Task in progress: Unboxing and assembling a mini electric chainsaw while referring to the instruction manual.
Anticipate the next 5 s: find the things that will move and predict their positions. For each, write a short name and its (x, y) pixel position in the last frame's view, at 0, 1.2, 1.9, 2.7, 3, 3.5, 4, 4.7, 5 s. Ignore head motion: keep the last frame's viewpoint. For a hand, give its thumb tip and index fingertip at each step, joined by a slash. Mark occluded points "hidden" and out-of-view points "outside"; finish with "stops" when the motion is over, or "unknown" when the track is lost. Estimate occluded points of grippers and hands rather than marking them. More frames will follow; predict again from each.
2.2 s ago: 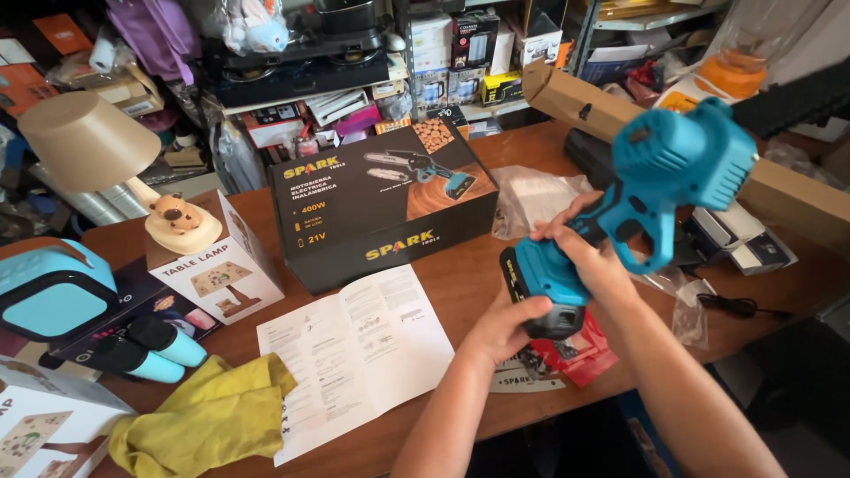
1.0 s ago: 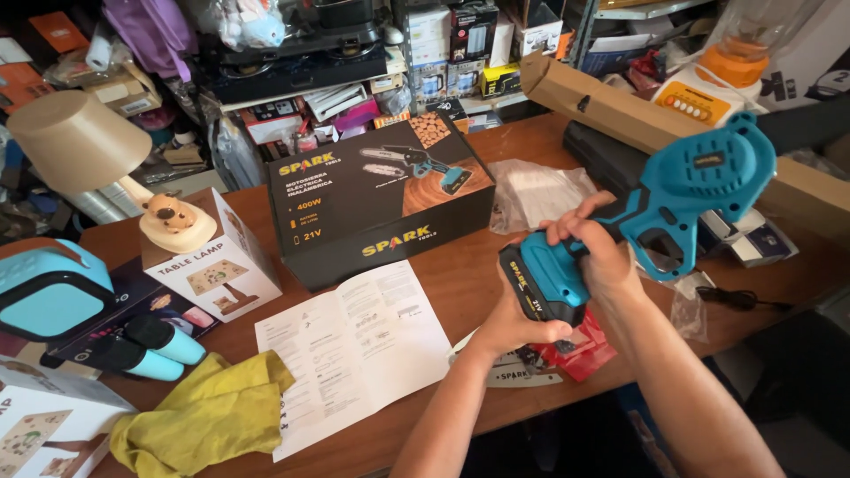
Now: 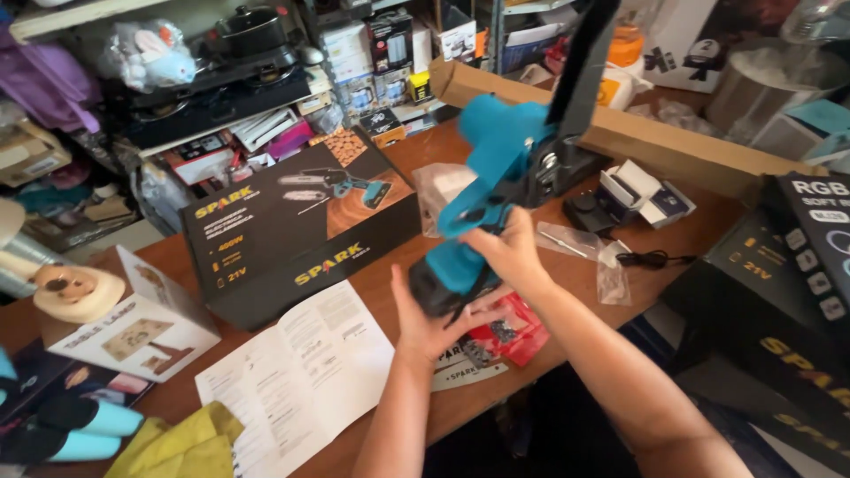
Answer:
teal mini electric chainsaw: (505, 179) (504, 196) (500, 200) (493, 184) (507, 145) (514, 165) (531, 157) (478, 196) (441, 213)
left hand: (396, 254)/(474, 256) (385, 263)/(394, 245) (389, 256)/(404, 244) (392, 248)/(415, 236) (419, 256)/(416, 229) (485, 289)/(434, 230) (477, 284)/(442, 227) (458, 282)/(419, 241) (464, 271)/(441, 248)
right hand: (453, 230)/(465, 219) (441, 242)/(443, 243) (444, 233)/(443, 242) (441, 223)/(437, 221) (464, 187)/(471, 206) (507, 189)/(511, 201) (508, 200)/(515, 217) (438, 239)/(440, 218) (428, 259)/(425, 229)

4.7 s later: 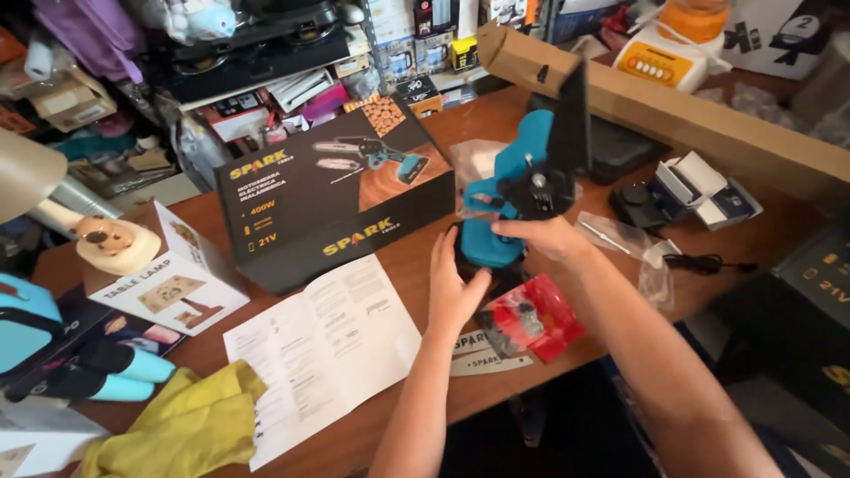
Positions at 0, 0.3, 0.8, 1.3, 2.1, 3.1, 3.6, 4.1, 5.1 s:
teal mini electric chainsaw: (525, 186) (482, 199) (417, 204) (322, 181) (334, 175) (283, 209) (275, 213) (264, 222) (317, 231)
black charger with cable: (636, 206) (636, 206) (636, 206) (636, 206) (636, 206) (619, 199) (672, 162) (681, 147) (718, 220)
left hand: (492, 272)/(455, 226) (500, 263)/(478, 236) (496, 269)/(463, 240) (401, 248)/(404, 222) (330, 224)/(343, 202) (362, 234)/(360, 221) (390, 239)/(379, 228) (387, 245)/(369, 224) (312, 309)/(324, 290)
right hand: (478, 228)/(482, 207) (463, 246)/(463, 215) (446, 262)/(441, 223) (524, 327)/(520, 240) (620, 233)/(656, 201) (602, 214)/(619, 199) (650, 199)/(692, 158) (682, 180)/(650, 154) (736, 245)/(669, 186)

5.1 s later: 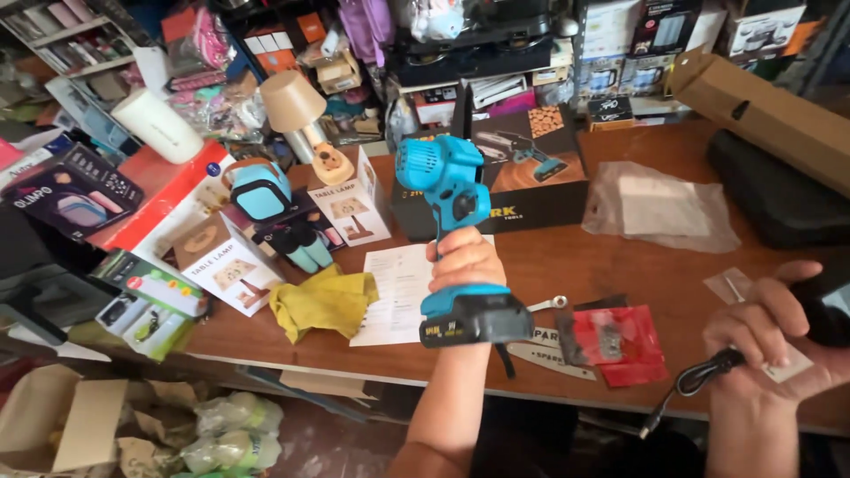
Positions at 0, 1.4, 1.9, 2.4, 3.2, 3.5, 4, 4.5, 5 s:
teal mini electric chainsaw: (454, 199) (493, 241) (502, 229) (505, 237) (506, 242) (507, 241) (530, 237) (572, 162) (578, 181)
black charger with cable: (823, 305) (700, 239) stops
left hand: (433, 247)/(445, 240) (474, 318)/(489, 326) (540, 294)/(543, 259) (540, 287)/(535, 254) (533, 296)/(529, 296) (530, 298)/(535, 290) (550, 294)/(542, 295) (614, 193)/(588, 220) (613, 217)/(589, 235)
right hand: outside/(809, 268) (589, 365)/(542, 409) (577, 350)/(548, 369) (576, 347)/(552, 357) (569, 368)/(534, 355) (568, 373)/(537, 357) (575, 379)/(545, 362) (607, 314)/(641, 264) (614, 319)/(612, 292)

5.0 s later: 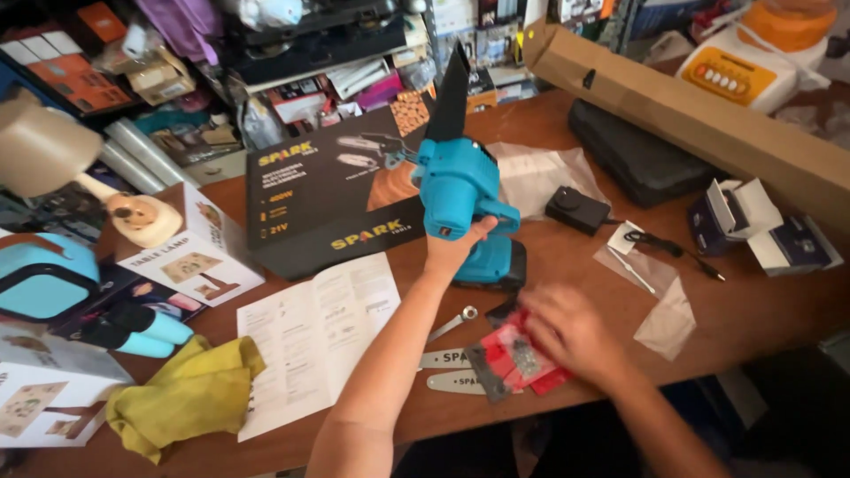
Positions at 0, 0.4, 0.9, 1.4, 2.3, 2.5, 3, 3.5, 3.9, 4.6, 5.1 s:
teal mini electric chainsaw: (461, 186) (468, 186) (469, 189) (474, 194) (477, 186) (481, 197) (506, 201) (510, 201) (520, 202) (527, 203) (533, 200)
left hand: (502, 218)/(483, 239) (502, 227)/(481, 203) (484, 243)/(474, 221) (484, 238)/(478, 229) (492, 238)/(473, 207) (481, 255)/(473, 224) (511, 273)/(490, 233) (482, 317)/(470, 313) (486, 316)/(476, 323) (546, 432)/(528, 421) (484, 302)/(464, 258)
right hand: (527, 324)/(519, 298) (537, 290)/(513, 262) (523, 286)/(510, 270) (497, 293)/(510, 266) (508, 279)/(510, 244) (512, 275)/(509, 244) (479, 318)/(529, 237) (471, 271)/(491, 255) (479, 253)/(485, 245) (484, 275)/(500, 228) (493, 276)/(517, 243)

